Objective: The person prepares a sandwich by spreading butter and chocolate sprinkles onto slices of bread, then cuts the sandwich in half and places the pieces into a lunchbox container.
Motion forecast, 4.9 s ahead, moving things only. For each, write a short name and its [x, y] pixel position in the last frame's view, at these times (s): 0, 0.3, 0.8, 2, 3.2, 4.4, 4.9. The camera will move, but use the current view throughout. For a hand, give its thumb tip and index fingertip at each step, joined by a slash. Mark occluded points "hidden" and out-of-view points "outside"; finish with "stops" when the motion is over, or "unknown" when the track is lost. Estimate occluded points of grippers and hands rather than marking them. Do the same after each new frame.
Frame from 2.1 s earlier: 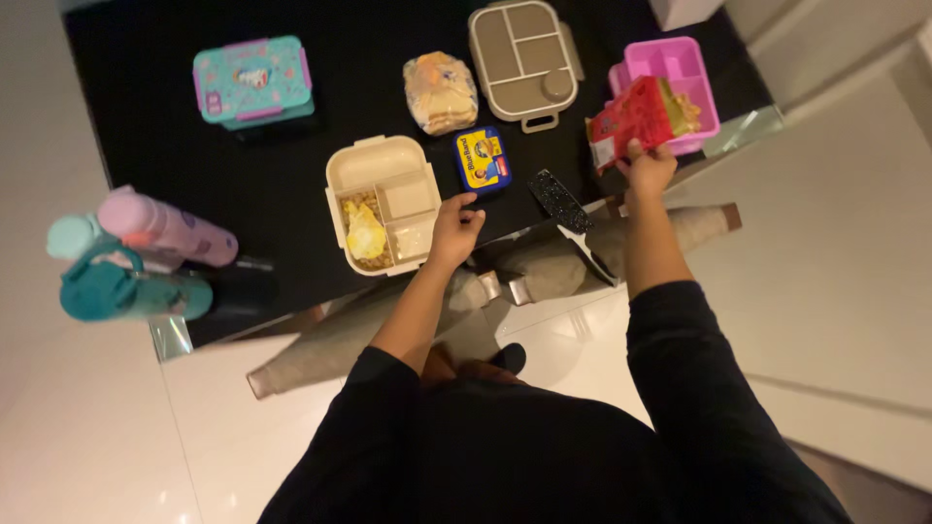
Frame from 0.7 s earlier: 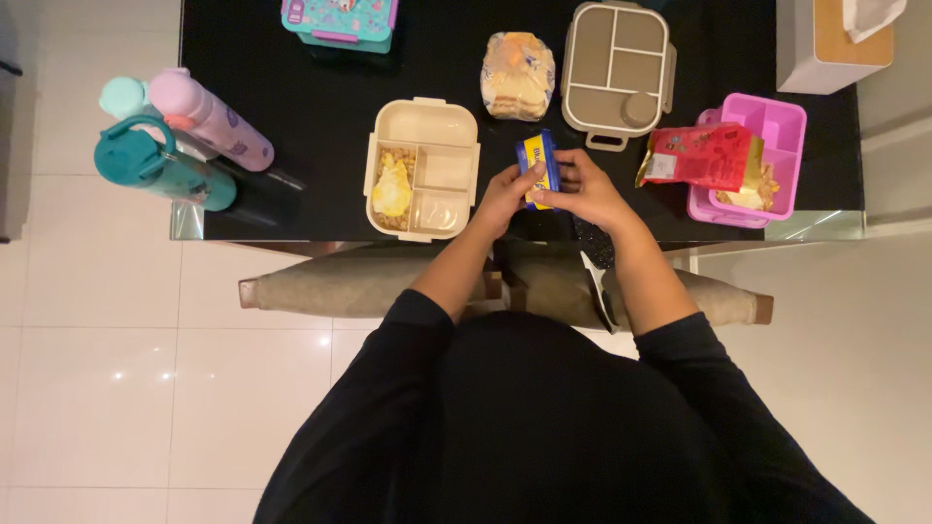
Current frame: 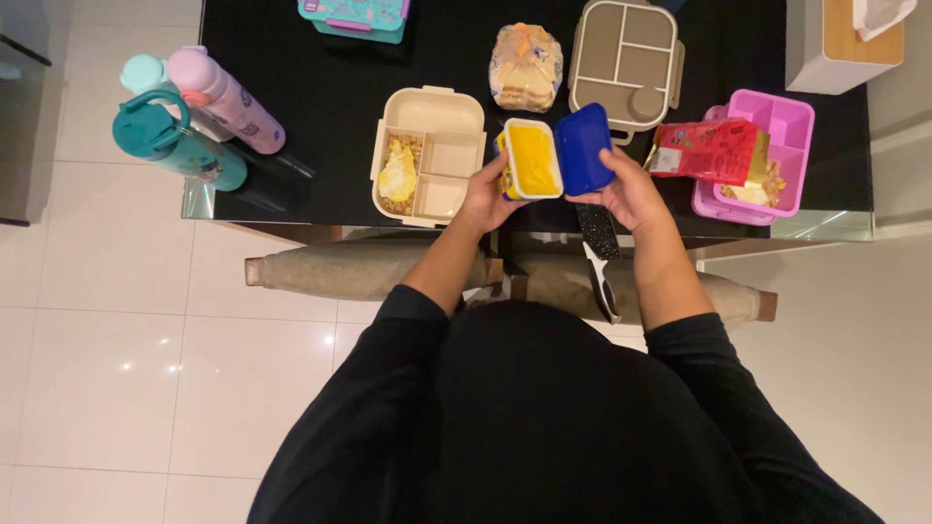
butter tub: [530, 160] [532, 172] [540, 163] [547, 173] stops
blue butter tub lid: [584, 148] [580, 165] [572, 169] [548, 191] stops
plastic bread bag: [526, 67] [526, 67] [526, 67] [510, 38] [598, 123] [536, 148] [553, 146]
left hand: [503, 152]/[528, 149] [517, 158]/[531, 161] [525, 145]/[523, 158] [480, 119]/[473, 105] [589, 86]/[598, 70] [547, 92]/[538, 97] [552, 97]/[540, 96]
right hand: [604, 155]/[585, 144] [600, 155]/[587, 161] [579, 167]/[581, 158] [522, 38]/[532, 19] [606, 137]/[638, 80] [579, 92]/[594, 89] [570, 107]/[577, 65]

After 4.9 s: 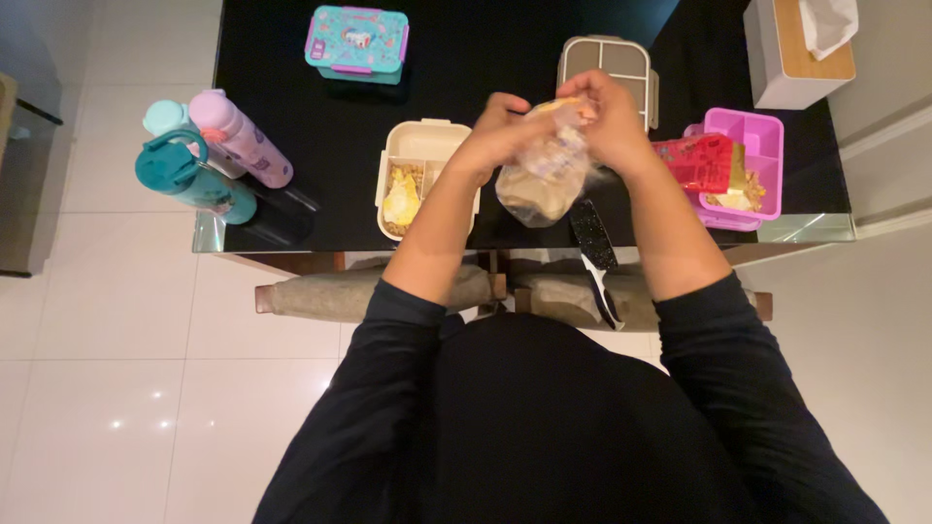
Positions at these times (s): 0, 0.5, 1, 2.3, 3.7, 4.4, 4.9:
plastic bread bag: [545, 164] [551, 146] [536, 163] [532, 141] [508, 75] [521, 91] [521, 91]
slice of white bread: hidden hidden hidden hidden [549, 25] [547, 168] [498, 168]
left hand: [542, 120]/[531, 119] [504, 119]/[520, 115] [498, 140]/[484, 129] [495, 149]/[509, 131] [471, 91]/[464, 64] [524, 157]/[543, 155] [469, 166]/[489, 155]
right hand: [559, 128]/[563, 90] [607, 126]/[611, 115] [574, 154]/[580, 125] [569, 149]/[556, 124] [576, 14]/outside [604, 228]/[621, 197] [610, 280]/[625, 253]

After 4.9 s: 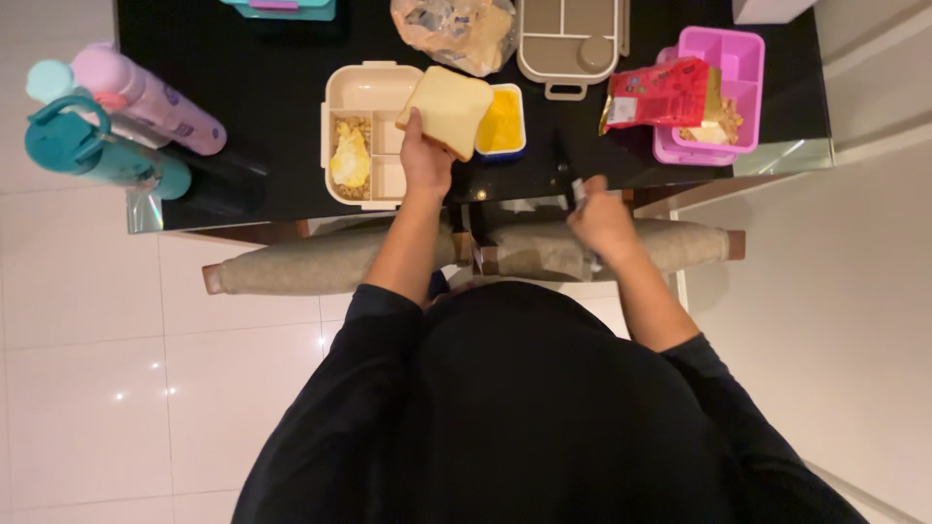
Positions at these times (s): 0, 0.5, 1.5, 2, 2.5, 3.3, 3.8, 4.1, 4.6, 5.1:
slice of white bread: [446, 111] [450, 96] [464, 93] [461, 82] [460, 82] [448, 92] [449, 106] [450, 102] [447, 93] [452, 80]
black knife with white-trimmed handle: [574, 189] [532, 135] [541, 147] [530, 136] [546, 146] [518, 144] [510, 121] [486, 147] [521, 125] [526, 127]
left hand: [412, 110]/[434, 96] [409, 107]/[429, 87] [423, 104]/[446, 86] [419, 94]/[442, 77] [415, 87]/[437, 70] [393, 97]/[426, 76] [389, 99]/[432, 79] [387, 94]/[433, 73] [381, 91]/[431, 67] [384, 90]/[431, 59]
right hand: [572, 221]/[587, 192] [552, 159]/[545, 133] [560, 164]/[553, 147] [548, 154]/[543, 136] [565, 165]/[560, 143] [552, 171]/[540, 149] [533, 154]/[524, 134] [521, 177]/[507, 158] [546, 159]/[541, 138] [552, 172]/[540, 150]

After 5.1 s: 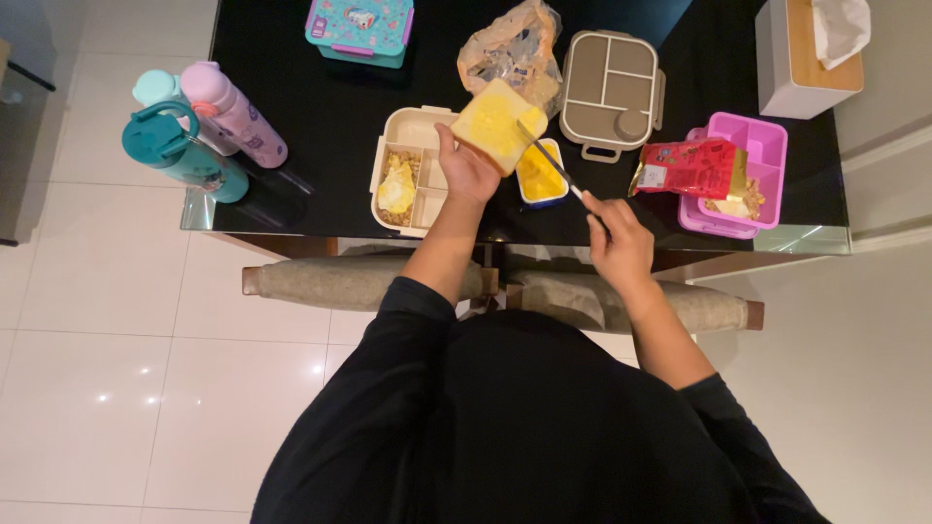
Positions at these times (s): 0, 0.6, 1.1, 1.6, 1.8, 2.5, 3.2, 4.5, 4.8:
slice of white bread: [499, 125] [504, 128] [503, 130] [505, 145] [511, 149] [518, 154] [494, 143] [455, 132] [451, 130]
black knife with white-trimmed handle: [565, 176] [564, 171] [541, 190] [562, 165] [534, 185] [527, 188] [573, 159] [497, 193] [496, 191]
left hand: [437, 126]/[483, 104] [442, 123]/[491, 104] [443, 120]/[489, 102] [447, 136]/[494, 117] [455, 131]/[502, 117] [475, 131]/[510, 125] [444, 135]/[485, 120] [403, 137]/[439, 109] [399, 139]/[433, 109]
right hand: [586, 219]/[578, 198] [592, 211]/[587, 190] [569, 222]/[567, 201] [576, 204]/[575, 183] [562, 216]/[559, 197] [555, 222]/[552, 200] [589, 197]/[592, 173] [533, 227]/[522, 208] [533, 227]/[525, 207]

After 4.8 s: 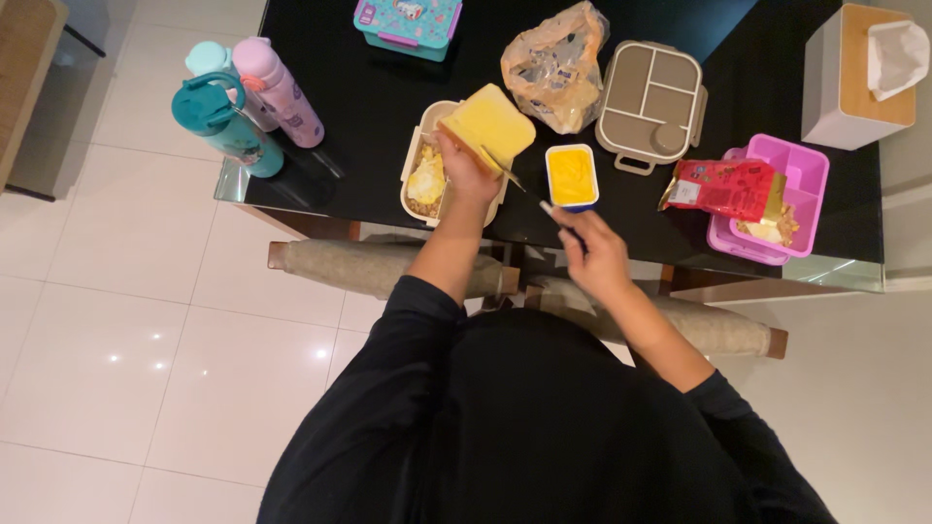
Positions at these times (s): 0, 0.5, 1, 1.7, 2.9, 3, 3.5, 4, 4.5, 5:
red chocolate sprinkles pouch: [724, 189] [724, 189] [724, 189] [724, 189] [724, 189] [726, 190] [734, 180] [639, 155] [605, 145] [595, 141]
slice of white bread: [488, 128] [507, 143] [506, 148] [511, 146] [528, 176] [541, 181] [544, 179] [536, 169] [522, 173] [524, 172]
black knife with white-trimmed handle: [530, 194] [562, 155] [557, 162] [557, 184] [602, 216] stops
left hand: [435, 132]/[472, 105] [453, 136]/[500, 116] [454, 138]/[499, 120] [463, 135]/[504, 118] [478, 160]/[518, 148] [491, 160]/[532, 151] [495, 160]/[536, 151] [489, 150]/[534, 138] [477, 149]/[529, 134] [479, 143]/[533, 127]
right hand: [564, 233]/[559, 213] [582, 196]/[574, 175] [575, 198]/[569, 178] [570, 224]/[571, 204] [628, 213]/[640, 212] [663, 212]/[676, 216] [701, 216]/[707, 208] [689, 174]/[682, 164] [672, 132]/[670, 125] [644, 118]/[651, 106]

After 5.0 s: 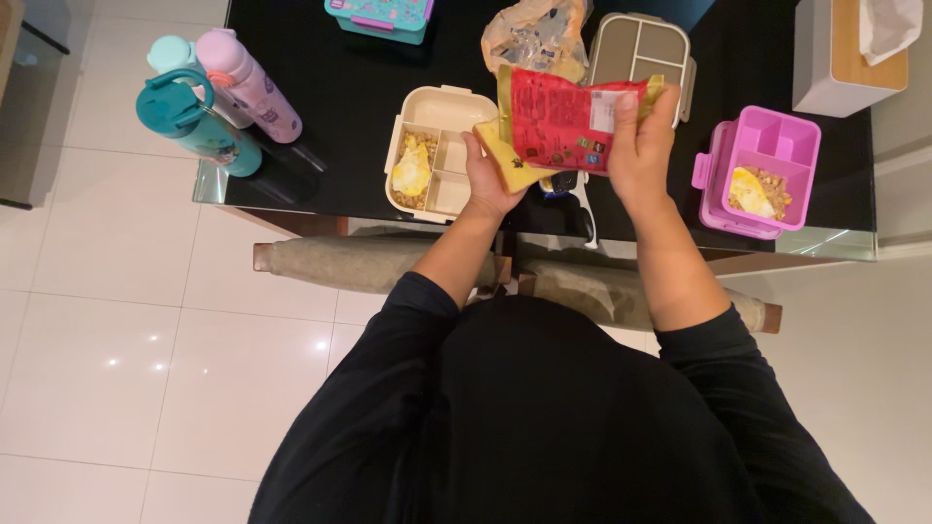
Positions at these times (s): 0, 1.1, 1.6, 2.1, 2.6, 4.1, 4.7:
red chocolate sprinkles pouch: [574, 121] [582, 108] [574, 126] [610, 131] [651, 161] [667, 154] [667, 154]
slice of white bread: [510, 157] [537, 164] [528, 160] [533, 152] [549, 157] [527, 159] [528, 162]
left hand: [462, 130]/[516, 111] [479, 130]/[538, 123] [473, 127]/[531, 117] [482, 127]/[536, 117] [491, 132]/[552, 124] [472, 138]/[527, 130] [477, 135]/[533, 132]
right hand: [626, 96]/[633, 83] [634, 100]/[660, 82] [634, 118]/[655, 106] [682, 143]/[670, 134] [656, 201]/[649, 179] [530, 198]/[517, 184] [528, 195]/[518, 181]

